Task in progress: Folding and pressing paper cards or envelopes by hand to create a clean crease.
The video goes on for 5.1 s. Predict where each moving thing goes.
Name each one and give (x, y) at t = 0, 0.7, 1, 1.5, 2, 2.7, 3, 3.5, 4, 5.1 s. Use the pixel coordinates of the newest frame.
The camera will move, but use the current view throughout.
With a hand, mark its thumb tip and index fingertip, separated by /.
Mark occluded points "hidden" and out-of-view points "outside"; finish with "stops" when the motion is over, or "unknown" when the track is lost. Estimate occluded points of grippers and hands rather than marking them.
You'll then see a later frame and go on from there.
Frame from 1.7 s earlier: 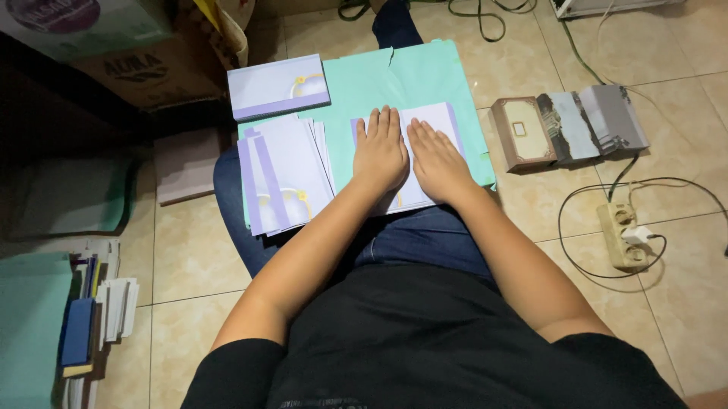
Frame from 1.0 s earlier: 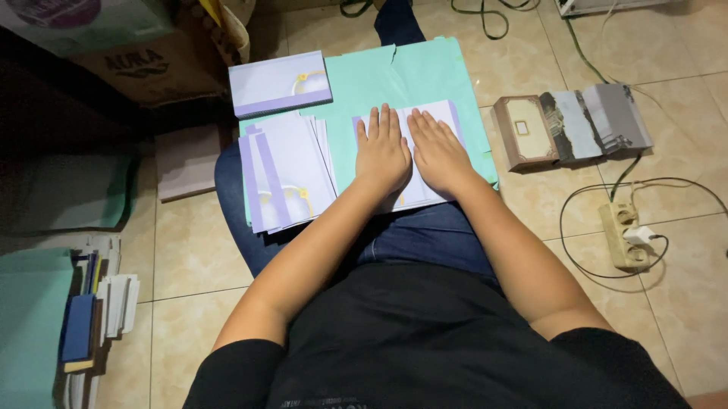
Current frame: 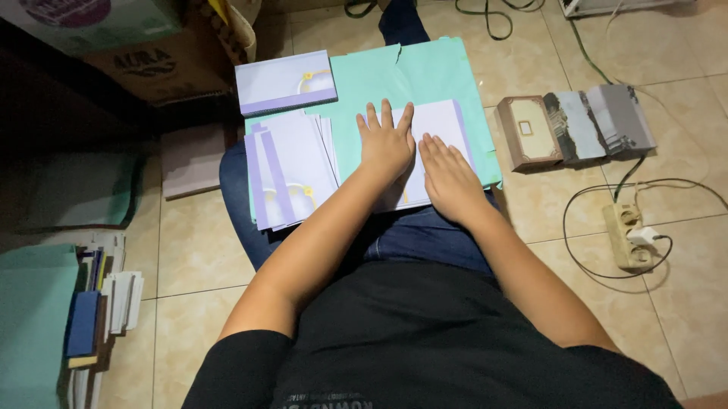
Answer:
lavender paper card: (391, 160) (391, 159) (391, 159) (394, 158) (393, 160) (287, 163) (282, 167) stops
lavender paper card: hidden hidden hidden hidden hidden (417, 152) (416, 154) (413, 147) (401, 143) (382, 159)
left hand: (408, 132)/(409, 106) (408, 159)/(402, 129) (414, 164)/(412, 139) (415, 158)/(415, 139) (426, 218)/(427, 165) (338, 211)/(339, 183) (400, 171)/(380, 139) (417, 168)/(421, 137) (394, 130)/(401, 121) (400, 132)/(392, 107)
right hand: (430, 173)/(421, 142) (430, 166)/(421, 133) (422, 136)/(413, 106) (434, 179)/(424, 146) (444, 144)/(434, 141) (438, 166)/(472, 135) (444, 159)/(477, 144) (442, 155)/(466, 135) (427, 162)/(415, 150) (423, 148)/(410, 121)

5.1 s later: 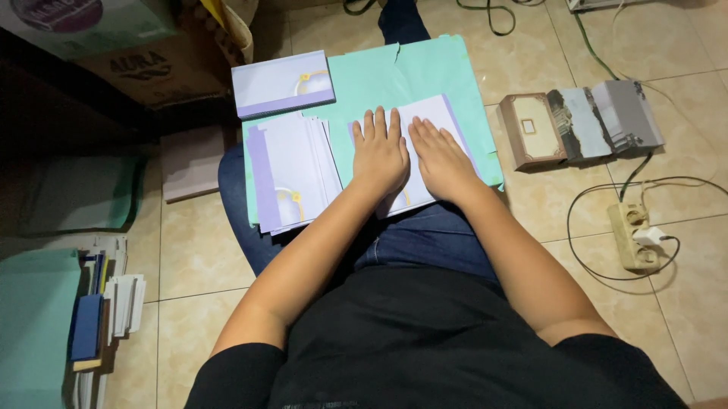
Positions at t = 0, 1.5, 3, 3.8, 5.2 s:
left hand: (401, 138)/(393, 112) (397, 135)/(398, 109) (398, 135)/(389, 111) (400, 138)/(393, 114) (433, 190)/(421, 155)
right hand: (424, 154)/(411, 126) (420, 153)/(407, 128) (426, 165)/(411, 138) (428, 168)/(413, 143) (427, 143)/(411, 118)

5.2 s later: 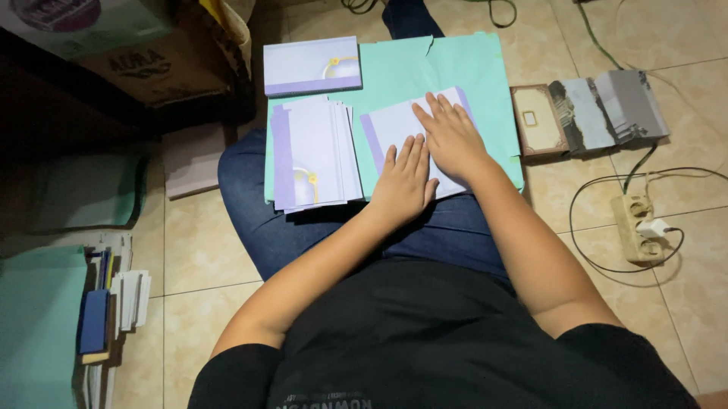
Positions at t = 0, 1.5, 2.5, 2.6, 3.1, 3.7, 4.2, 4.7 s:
lavender paper card: (397, 156) (290, 157) stops
lavender paper card: hidden (418, 151) (396, 152) stops
left hand: (437, 180)/(426, 144) (413, 176)/(407, 147) (382, 124)/(366, 101) (406, 143)/(379, 103) (406, 130)/(405, 102) (403, 135)/(403, 104) (409, 135)/(409, 106) (400, 127)/(404, 100)
right hand: (432, 132)/(415, 107) (434, 171)/(476, 150) (400, 209)/(409, 155) (400, 211)/(410, 161) (424, 147)/(414, 118) (421, 136)/(413, 108) (430, 162)/(421, 134) (434, 174)/(424, 144)

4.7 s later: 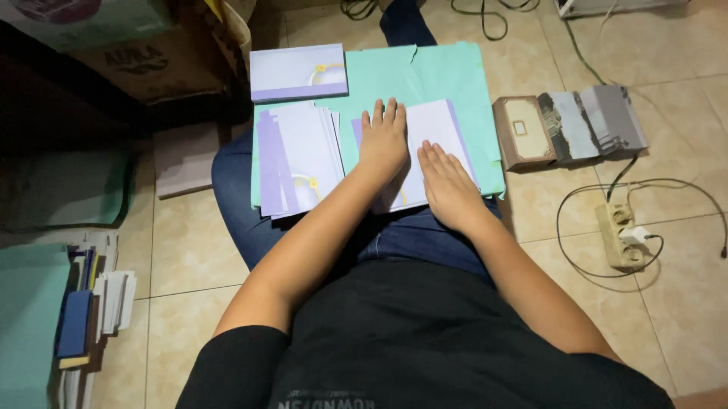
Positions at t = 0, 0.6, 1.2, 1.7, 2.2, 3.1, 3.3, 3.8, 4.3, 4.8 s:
lavender paper card: (388, 160) (384, 162) (334, 135) (286, 160) stops
lavender paper card: hidden hidden (412, 151) (412, 153) (412, 148) (384, 160) stops
left hand: (396, 132)/(400, 106) (403, 155)/(407, 131) (344, 178)/(374, 149) (382, 174)/(383, 149) (418, 165)/(415, 133) (403, 144)/(409, 115) (400, 139)/(401, 112) (399, 139)/(403, 111) (399, 139)/(405, 112) (397, 134)/(397, 109)
right hand: (429, 179)/(419, 150) (427, 146)/(416, 123) (452, 145)/(452, 137) (438, 164)/(467, 148) (441, 163)/(466, 140) (419, 161)/(407, 137) (426, 166)/(409, 138) (424, 154)/(413, 126) (421, 145)/(410, 117) (426, 167)/(417, 141)

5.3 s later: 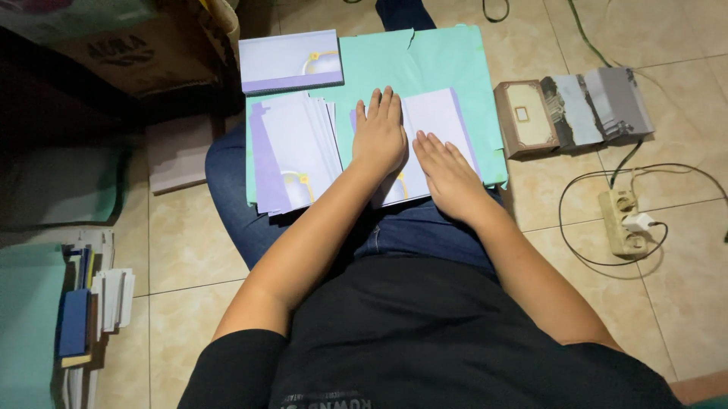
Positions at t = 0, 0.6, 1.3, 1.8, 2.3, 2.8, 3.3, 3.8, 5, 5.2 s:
lavender paper card: (382, 153) (383, 153) (388, 151) (387, 154) (332, 139) (280, 153) stops
lavender paper card: hidden hidden hidden hidden (415, 149) (414, 148) (409, 147) (388, 152) stops
left hand: (395, 124)/(395, 97) (396, 125)/(394, 99) (412, 131)/(410, 100) (429, 206)/(428, 157) (339, 180)/(358, 149) (377, 169)/(375, 142) (413, 162)/(418, 134) (410, 138)/(413, 112) (401, 133)/(404, 101) (400, 133)/(406, 101)
right hand: (429, 170)/(414, 141) (425, 153)/(416, 127) (430, 162)/(425, 132) (432, 165)/(431, 135) (437, 163)/(436, 142) (442, 168)/(472, 146) (431, 169)/(432, 142) (419, 176)/(409, 155) (430, 164)/(416, 133) (432, 170)/(419, 140)

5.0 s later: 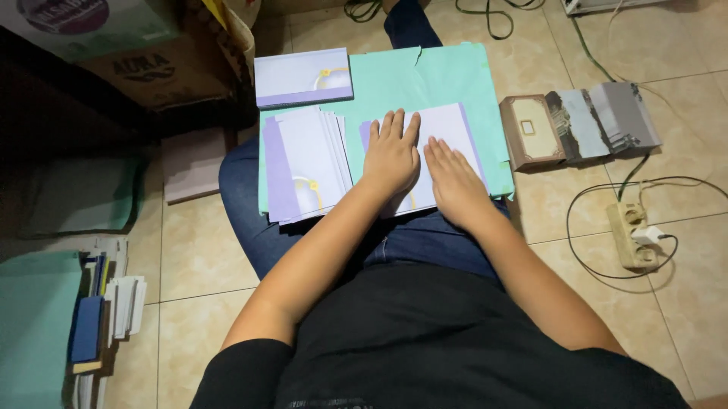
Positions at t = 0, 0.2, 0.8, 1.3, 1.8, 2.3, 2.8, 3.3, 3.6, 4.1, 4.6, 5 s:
lavender paper card: (394, 165) (393, 164) (392, 167) (392, 165) (391, 167) (391, 163) (398, 163) (397, 164) (374, 146) (300, 165) (292, 161) (292, 161)
lavender paper card: hidden hidden hidden hidden hidden hidden hidden hidden (426, 158) (423, 160) (418, 151) (404, 156)
left hand: (411, 146)/(414, 116) (410, 147)/(416, 115) (408, 138)/(404, 112) (407, 138)/(402, 111) (408, 139)/(401, 112) (415, 152)/(402, 122) (429, 184)/(419, 148) (411, 213)/(427, 181) (364, 197)/(384, 159) (350, 198)/(352, 175) (427, 174)/(423, 139) (381, 144)/(377, 121)
right hand: (439, 176)/(426, 146) (441, 183)/(428, 153) (441, 187)/(428, 158) (435, 161)/(417, 133) (428, 144)/(418, 117) (432, 169)/(420, 143) (438, 164)/(428, 137) (454, 174)/(445, 153) (452, 175)/(448, 151) (448, 182)/(484, 156) (451, 175)/(463, 148) (411, 210)/(418, 176)

